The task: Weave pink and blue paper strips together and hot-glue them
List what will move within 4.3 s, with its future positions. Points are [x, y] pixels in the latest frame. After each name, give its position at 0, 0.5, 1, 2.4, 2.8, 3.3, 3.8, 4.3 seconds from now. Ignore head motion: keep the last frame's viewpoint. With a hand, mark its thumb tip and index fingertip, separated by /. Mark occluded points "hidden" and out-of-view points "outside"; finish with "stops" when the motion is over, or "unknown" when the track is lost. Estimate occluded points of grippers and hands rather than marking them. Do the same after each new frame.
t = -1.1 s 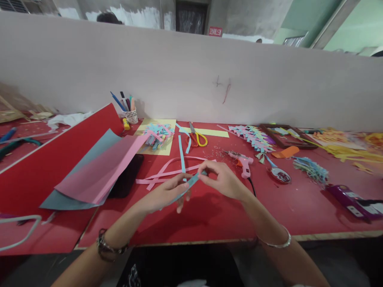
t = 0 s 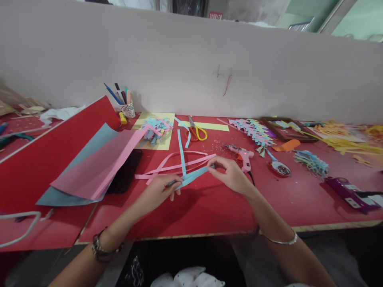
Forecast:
light blue paper strip: [190, 177] [191, 187] [188, 183] [188, 185] [187, 183] [187, 176] [186, 178] [188, 194]
left hand: [182, 184]/[181, 192] [183, 191]/[184, 198] [180, 184]/[180, 181] [181, 187]/[182, 191] [174, 184]/[174, 194] [164, 182]/[167, 187] [161, 184]/[162, 187] [162, 198]/[158, 210]
right hand: [206, 170]/[206, 170] [185, 191]/[190, 191] [191, 185]/[192, 186] [186, 188]/[195, 193] [194, 184]/[198, 189] [209, 173]/[211, 177] [211, 173]/[211, 178] [209, 189]/[212, 194]

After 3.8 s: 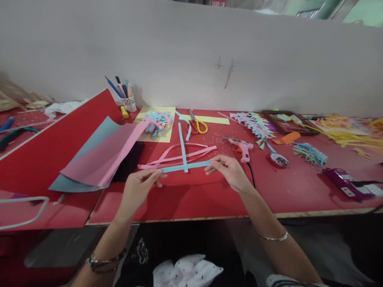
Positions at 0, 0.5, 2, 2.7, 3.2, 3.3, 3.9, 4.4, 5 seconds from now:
light blue paper strip: [187, 167] [188, 182] [186, 184] stops
light blue paper strip: [183, 147] [183, 147] [185, 148] [210, 140] [208, 164] [193, 166] [192, 176] [192, 177] [190, 179]
left hand: [163, 171]/[164, 175] [165, 186]/[160, 196] [161, 188]/[161, 181] [185, 159]/[183, 166] [178, 171]/[170, 179] [179, 172]/[175, 180] [188, 172]/[192, 179] [190, 179]/[194, 170] [184, 179]/[180, 187]
right hand: [210, 162]/[210, 167] [209, 178]/[211, 182] [186, 142]/[183, 145] [202, 143]/[199, 147] [213, 156]/[214, 165] [201, 165]/[205, 170] [193, 173]/[198, 181] [193, 176]/[194, 176] [195, 180]/[195, 185]

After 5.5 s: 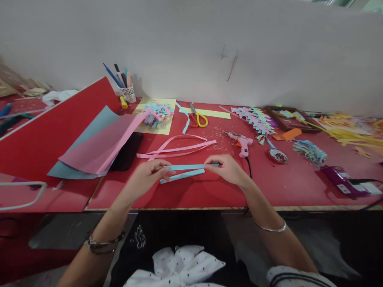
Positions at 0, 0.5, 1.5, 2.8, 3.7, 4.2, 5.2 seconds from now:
light blue paper strip: [183, 175] [183, 175] [183, 175] [183, 175] [183, 175] [183, 175] [192, 186]
light blue paper strip: [187, 167] [183, 172] [183, 170] [183, 168] [183, 171] [181, 170] [193, 183]
left hand: [172, 168]/[170, 171] [182, 173]/[180, 173] [180, 172]/[178, 179] [159, 171]/[157, 178] [163, 173]/[163, 181] [153, 173]/[153, 178] [185, 190]/[192, 180]
right hand: [204, 165]/[204, 171] [184, 172]/[185, 174] [185, 169]/[185, 174] [209, 168]/[216, 181] [196, 169]/[201, 180] [206, 169]/[215, 180] [201, 182]/[204, 183]

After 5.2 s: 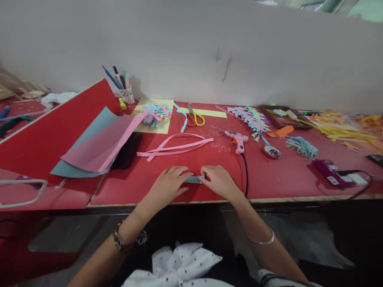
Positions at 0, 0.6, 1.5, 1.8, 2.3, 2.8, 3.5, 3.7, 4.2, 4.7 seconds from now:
light blue paper strip: [191, 182] [169, 164] [138, 176] stops
light blue paper strip: [192, 179] [169, 161] [138, 174] stops
light blue paper strip: [186, 117] [186, 117] [204, 141] [205, 152] [203, 143] [182, 160] [184, 162] [185, 161] [184, 159] [187, 157]
left hand: [184, 186]/[191, 176] [164, 166]/[168, 163] [184, 149]/[189, 137] [192, 159]/[185, 171] [171, 157]/[165, 166] [175, 165]/[187, 156] [180, 163]/[180, 159] [181, 163]/[178, 162] [182, 160]/[182, 156] [182, 157]/[179, 164]
right hand: [199, 178]/[202, 179] [195, 128]/[185, 124] [196, 152]/[195, 156] [220, 159]/[215, 158] [217, 146]/[211, 142] [184, 168]/[186, 171] [186, 168]/[190, 172] [186, 166]/[191, 172] [186, 164]/[192, 173] [182, 165]/[182, 152]

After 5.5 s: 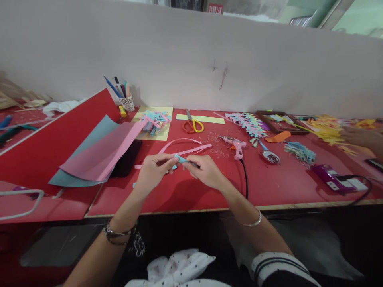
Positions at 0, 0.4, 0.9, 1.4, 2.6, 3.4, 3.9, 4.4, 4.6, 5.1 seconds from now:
light blue paper strip: [181, 160] [181, 161] [183, 164] [181, 162] [184, 171] [179, 169] [177, 166] [174, 171] [174, 175] [180, 163]
pink paper strip: [183, 153] [183, 153] [183, 153] [183, 153] [183, 153] [183, 153] [183, 153] [183, 153] [183, 153] [173, 156]
left hand: [180, 159]/[180, 164] [179, 160]/[180, 162] [169, 160]/[171, 165] [159, 159]/[162, 163] [170, 171]/[171, 172] [164, 168]/[166, 172] [151, 168]/[152, 174] [147, 172]/[147, 176] [152, 178]/[152, 183] [169, 186]/[175, 180]
right hand: [182, 164]/[185, 173] [182, 165]/[183, 173] [187, 170]/[190, 174] [201, 163]/[201, 170] [184, 175]/[182, 160] [183, 171]/[183, 175] [201, 164]/[202, 172] [198, 169]/[203, 177] [196, 171]/[202, 178] [179, 157]/[179, 158]

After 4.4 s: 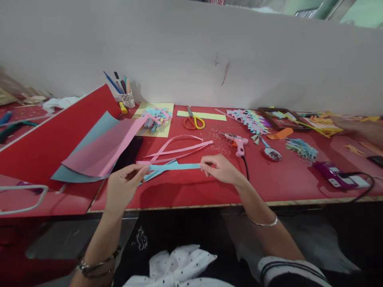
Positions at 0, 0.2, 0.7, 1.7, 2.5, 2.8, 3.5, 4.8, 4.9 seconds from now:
light blue paper strip: [176, 167] [176, 171] [181, 159] stops
pink paper strip: [174, 158] [174, 158] [175, 153] [176, 168] [178, 169] [177, 166] [180, 168] [181, 160] [181, 159]
left hand: [149, 167]/[149, 172] [153, 174]/[153, 179] [170, 182]/[177, 176] [184, 161]/[183, 152] [183, 159]/[183, 158] [179, 159]/[177, 159] [181, 163]/[182, 159] [161, 156]/[164, 164] [160, 156]/[163, 165]
right hand: [200, 165]/[205, 173] [198, 168]/[203, 174] [180, 153]/[180, 154] [190, 170]/[195, 170] [182, 176]/[182, 162] [184, 172]/[186, 170] [179, 172]/[179, 174] [196, 166]/[198, 172] [198, 164]/[200, 170]

